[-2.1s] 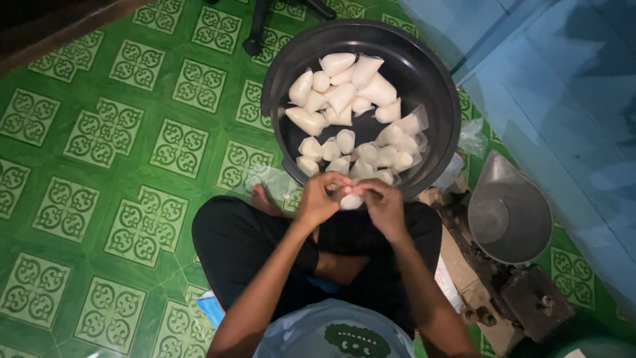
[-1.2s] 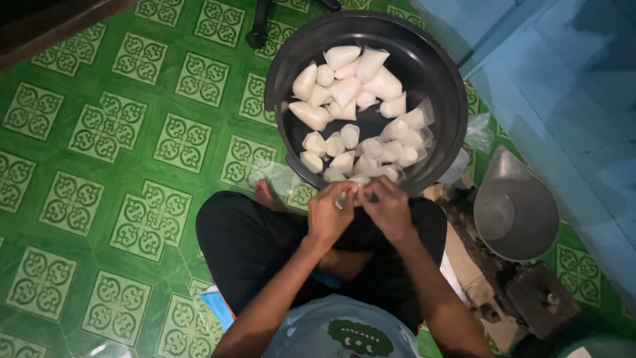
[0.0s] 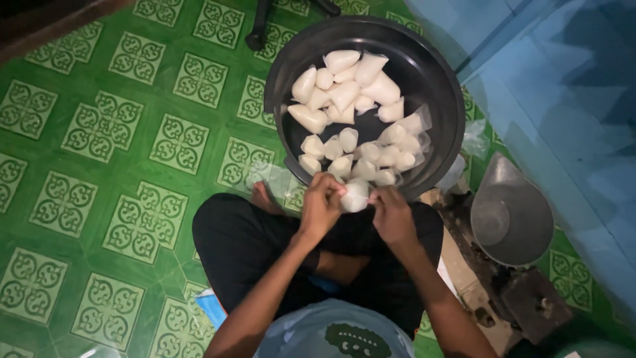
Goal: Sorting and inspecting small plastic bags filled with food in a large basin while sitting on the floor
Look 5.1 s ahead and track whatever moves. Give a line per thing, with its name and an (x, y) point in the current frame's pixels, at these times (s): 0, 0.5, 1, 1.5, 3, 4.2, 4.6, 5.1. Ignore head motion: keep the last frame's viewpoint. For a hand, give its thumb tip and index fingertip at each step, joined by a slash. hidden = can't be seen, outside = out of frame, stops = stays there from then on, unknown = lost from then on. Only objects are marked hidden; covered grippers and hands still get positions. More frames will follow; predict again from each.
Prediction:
left hand: (344, 188)/(340, 189) (351, 198)/(350, 191) (351, 192)/(350, 199) (344, 189)/(347, 200) (361, 191)/(351, 185) (357, 192)/(350, 161) (355, 190)/(350, 163) (358, 194)/(352, 167)
right hand: (370, 196)/(370, 198) (360, 198)/(362, 195) (364, 192)/(361, 197) (365, 190)/(365, 197) (362, 192)/(365, 187) (364, 185)/(364, 178) (367, 188)/(363, 188) (362, 189)/(360, 188)

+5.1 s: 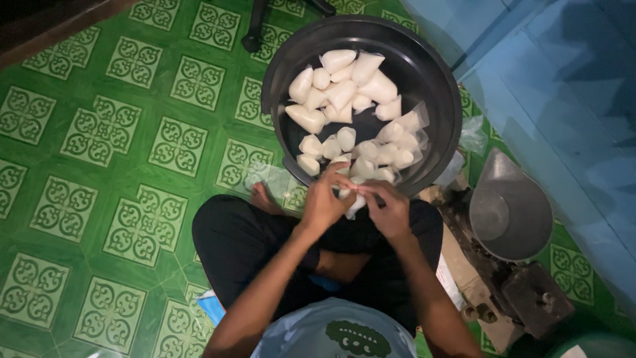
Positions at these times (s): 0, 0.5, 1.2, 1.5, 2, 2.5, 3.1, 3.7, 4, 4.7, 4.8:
small knotted plastic bag of white food: (354, 202) (358, 201) (358, 205) (354, 205) (354, 204) (359, 201) (364, 192) (397, 167) (388, 140) (359, 66) (348, 64)
left hand: (356, 193)/(350, 166) (359, 200)/(361, 190) (358, 199)/(355, 193) (360, 197)/(356, 190) (350, 193)/(349, 190) (352, 190)/(349, 189) (374, 206)/(360, 179) (365, 222)/(344, 184) (276, 205)/(266, 197) (235, 197)/(216, 184) (239, 197)/(219, 185)
right hand: (360, 188)/(358, 187) (361, 199)/(360, 198) (361, 198)/(363, 200) (361, 196)/(363, 197) (365, 194)/(363, 193) (373, 196)/(367, 199) (376, 210)/(361, 215) (405, 178)/(411, 145) (387, 158)/(400, 110) (367, 66)/(373, 66) (354, 65)/(364, 65)

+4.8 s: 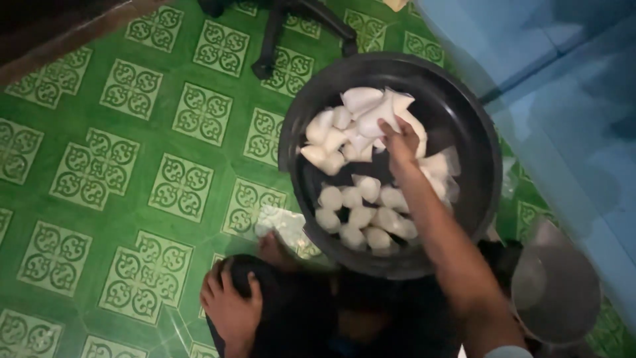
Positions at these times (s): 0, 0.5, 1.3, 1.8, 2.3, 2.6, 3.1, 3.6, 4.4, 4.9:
small knotted plastic bag of white food: (377, 119) (348, 108) (346, 113) (346, 113) (346, 113) (346, 113) (344, 118) (351, 123) (381, 167) (383, 170)
right hand: (383, 120)/(392, 116) (352, 115)/(367, 111) (355, 134)/(375, 114) (363, 150)/(369, 142) (363, 210)/(384, 215) (371, 207)/(381, 209) (347, 134)/(365, 123) (364, 128)/(369, 117) (384, 169)/(391, 154) (384, 182)/(394, 192)

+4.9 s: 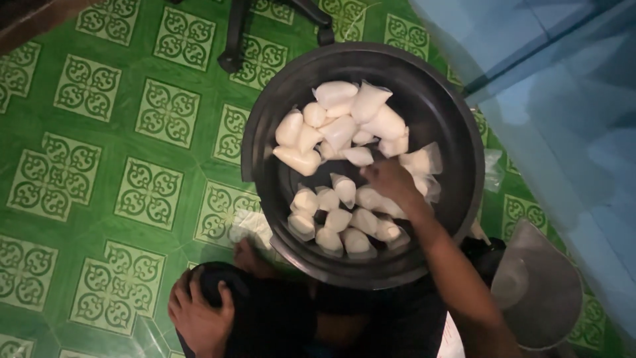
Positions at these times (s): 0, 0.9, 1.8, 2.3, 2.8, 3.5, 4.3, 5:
small clear plastic bag of white food: (370, 198) (370, 214) outside outside outside outside outside (394, 342)
left hand: (222, 285)/(199, 268) (240, 296)/(208, 281) outside outside outside outside outside outside
right hand: (362, 172)/(373, 182) (386, 222)/(399, 226) outside outside outside outside outside (413, 309)/(383, 288)

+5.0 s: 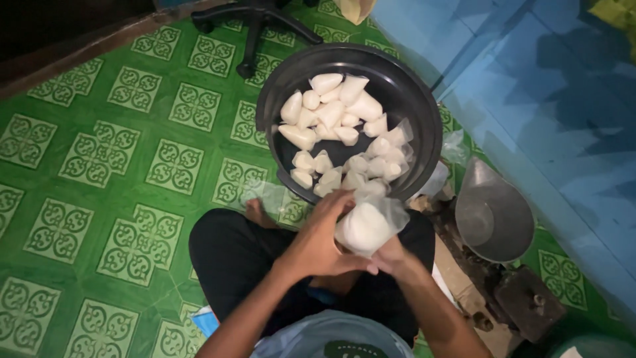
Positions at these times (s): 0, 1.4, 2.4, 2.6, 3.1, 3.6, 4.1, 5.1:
small clear plastic bag of white food: (368, 226) (353, 250) (360, 214) (360, 206) (350, 203) (354, 204) (354, 203) (353, 212)
left hand: (378, 264)/(362, 192) (372, 271)/(357, 248) (375, 229)/(366, 192) (354, 202)/(353, 196) (350, 202)/(350, 183) (350, 203)/(347, 192) (335, 197)/(335, 196) (348, 194)/(343, 195)
right hand: (385, 216)/(362, 207) (353, 234)/(388, 233) (377, 200)/(373, 202) (370, 194)/(364, 196) (365, 190)/(361, 192) (363, 191)/(359, 193) (366, 195)/(365, 195) (358, 205)/(365, 197)

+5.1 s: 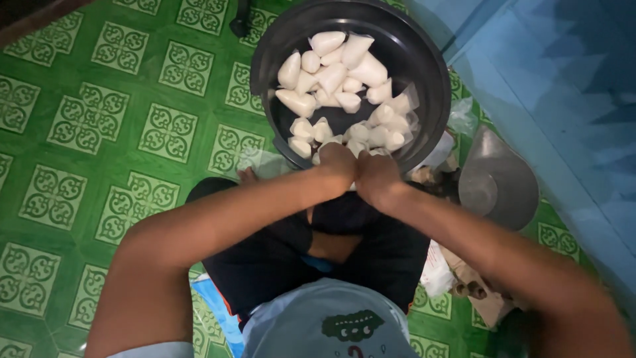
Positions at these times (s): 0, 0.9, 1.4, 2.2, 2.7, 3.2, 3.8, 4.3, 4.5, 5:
small clear plastic bag of white food: (354, 183) (359, 186) (356, 189) (363, 180) (351, 185) (365, 191) (356, 192) (356, 178) (356, 175) (359, 169)
left hand: (349, 164)/(344, 165) (348, 178)/(347, 176) (348, 181)/(349, 182) (350, 174)/(348, 174) (350, 183)/(338, 186) (352, 186)/(352, 196) (355, 186)/(353, 189) (358, 180)/(350, 179) (351, 173)/(346, 180) (357, 166)/(351, 170)
right hand: (359, 175)/(366, 168) (352, 178)/(372, 181) (369, 184)/(379, 184) (369, 182)/(382, 184) (361, 173)/(380, 185) (362, 181)/(388, 201) (363, 180)/(379, 189) (356, 175)/(362, 186) (357, 177)/(361, 184) (367, 170)/(368, 176)

